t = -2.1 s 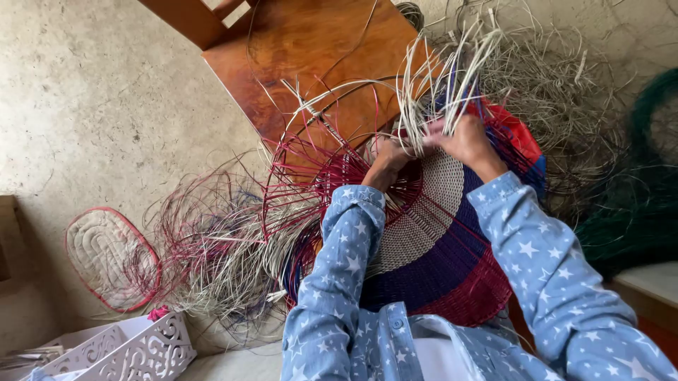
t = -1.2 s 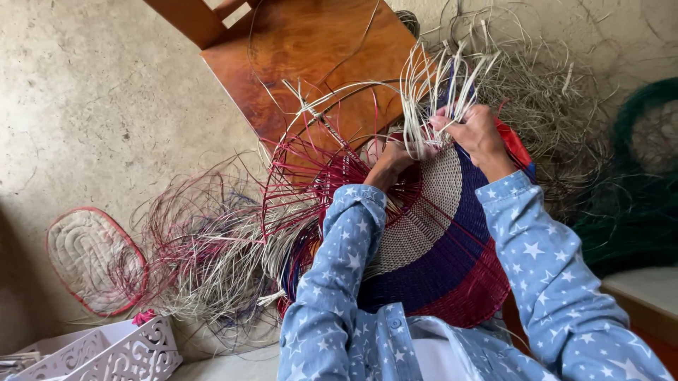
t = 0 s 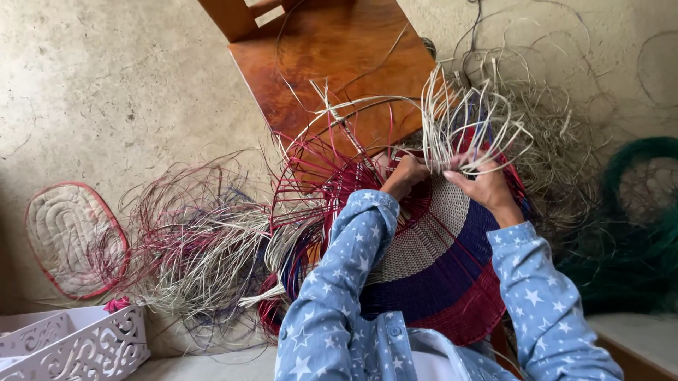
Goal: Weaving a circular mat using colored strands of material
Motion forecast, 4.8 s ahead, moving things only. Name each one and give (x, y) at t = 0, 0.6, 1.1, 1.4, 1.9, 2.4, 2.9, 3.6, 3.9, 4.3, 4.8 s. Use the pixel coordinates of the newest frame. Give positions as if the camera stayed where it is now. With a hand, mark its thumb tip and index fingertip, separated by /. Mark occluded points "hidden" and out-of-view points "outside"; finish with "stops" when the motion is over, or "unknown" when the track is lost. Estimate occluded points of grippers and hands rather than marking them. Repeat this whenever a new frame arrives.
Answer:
round striped woven mat: (408, 224) (408, 228) (402, 222) (410, 217) (409, 208) stops
bunch of cream strands: (453, 127) (459, 131) (489, 143) (497, 147) (482, 139) (474, 134) (480, 127) (473, 130) (472, 126) (468, 135) (465, 133)
left hand: (441, 165)/(438, 166) (446, 171)/(434, 175) (459, 183)/(427, 173) (471, 177)/(447, 166) (458, 180)/(463, 173) (458, 180)/(464, 167) (456, 174)/(458, 162) (449, 181)/(456, 173) (461, 174)/(461, 161) (449, 177)/(452, 170) (455, 169)/(458, 165)
right hand: (444, 176)/(450, 166) (441, 169)/(448, 166) (451, 186)/(454, 183) (460, 181)/(466, 175) (464, 188)/(468, 182) (467, 153)/(473, 149) (481, 147)/(482, 143) (463, 163)/(467, 164) (471, 150)/(476, 148) (464, 178)/(467, 177) (460, 177)/(465, 178)

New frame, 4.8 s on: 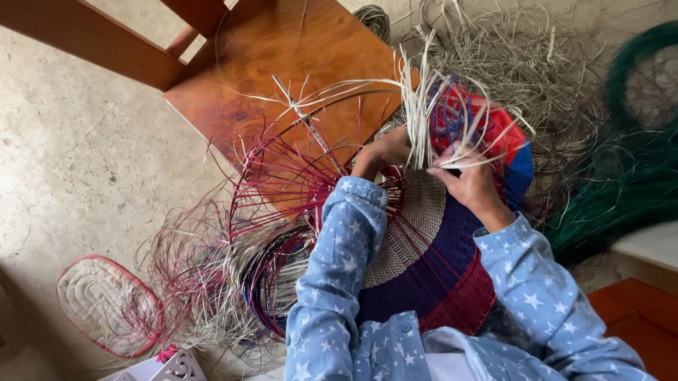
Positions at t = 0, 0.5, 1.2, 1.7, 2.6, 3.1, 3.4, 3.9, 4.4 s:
left hand: (425, 159)/(428, 151) (442, 158)/(440, 148) (430, 155)/(428, 145) (438, 158)/(436, 148) (433, 159)/(434, 147) (433, 161)/(434, 152) (436, 152)/(434, 144) (438, 157)/(438, 149) (430, 148)/(431, 139)
right hand: (431, 168)/(437, 168) (433, 149)/(436, 137) (431, 159)/(436, 154) (431, 138)/(437, 136) (439, 178)/(441, 172) (439, 162)/(441, 157) (431, 134)/(436, 133) (432, 141)/(437, 136) (436, 157)/(439, 152)

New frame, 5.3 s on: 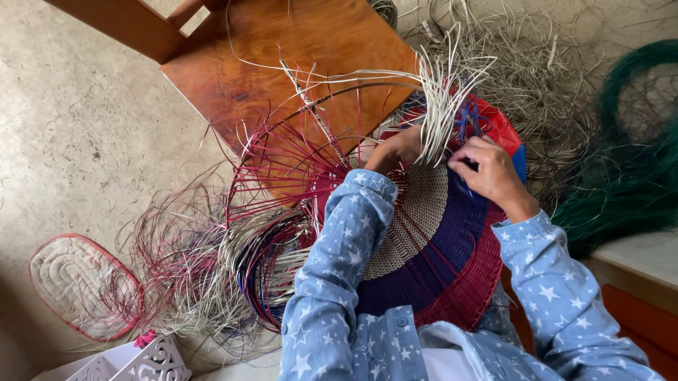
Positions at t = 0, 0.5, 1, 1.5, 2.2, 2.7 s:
bunch of blue strands: (467, 122) (470, 144) (478, 154) (462, 104) (472, 142) (465, 123)
right hand: (449, 165)/(451, 159) (458, 134)/(458, 133) (470, 143)/(465, 132) (437, 125)/(444, 129) (450, 145)/(454, 145) (446, 151)/(450, 144)

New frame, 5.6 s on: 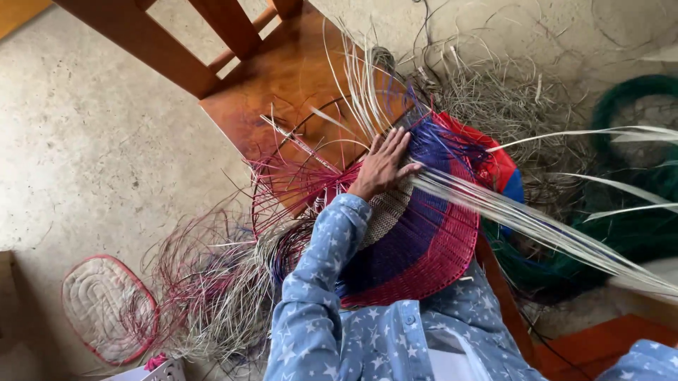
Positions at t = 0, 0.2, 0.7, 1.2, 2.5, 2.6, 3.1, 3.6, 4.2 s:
round striped woven mat: (376, 206) (376, 208) (362, 216) (343, 245) (347, 232) stops
bunch of cream strands: hidden (477, 207) (426, 176) (388, 224) stops
bunch of blue strands: (440, 135) (440, 135) (440, 135) (440, 135) (440, 135) (440, 135) (433, 167) (480, 147) (443, 163)
left hand: (420, 168)/(411, 133) (425, 175)/(414, 138) (439, 305)/(435, 275) (331, 346)/(332, 342) (408, 190)/(408, 190) stops

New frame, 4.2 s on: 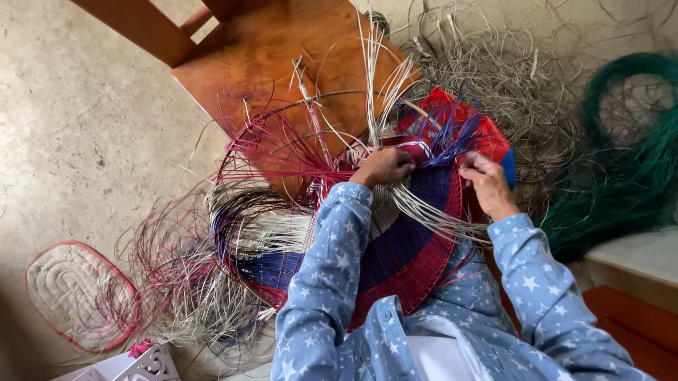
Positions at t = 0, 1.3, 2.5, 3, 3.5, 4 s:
bunch of blue strands: (450, 138) (442, 139) (439, 127) (444, 121) (446, 132) (449, 137)
right hand: (458, 170)/(456, 159) (416, 169)/(421, 168) (417, 163)/(426, 160) (427, 141)/(438, 142) (423, 165)/(431, 158) (424, 168)/(435, 165)

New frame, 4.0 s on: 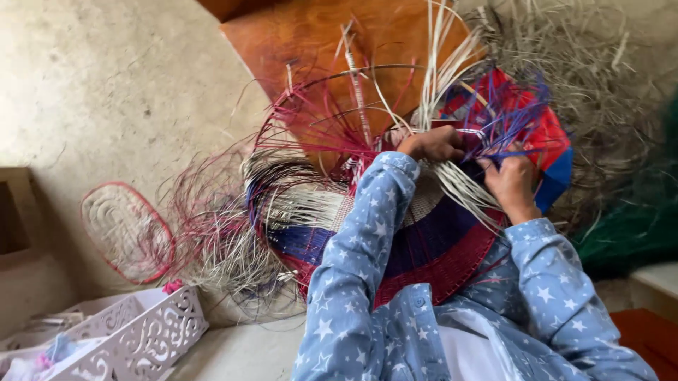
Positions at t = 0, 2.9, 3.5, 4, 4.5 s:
round striped woven mat: (381, 196) (399, 170) (400, 177) (392, 193) (381, 189)
bunch of blue strands: (506, 125) (479, 103) (487, 103) (492, 111) (485, 111)
left hand: (466, 159)/(459, 159) (467, 132)/(468, 133) (476, 130)/(480, 130) (472, 137)/(470, 139) (465, 141)/(464, 138)
right hand: (472, 157)/(486, 154) (481, 124)/(478, 124) (489, 126)/(492, 121) (481, 147)/(485, 142) (478, 139)/(489, 135)

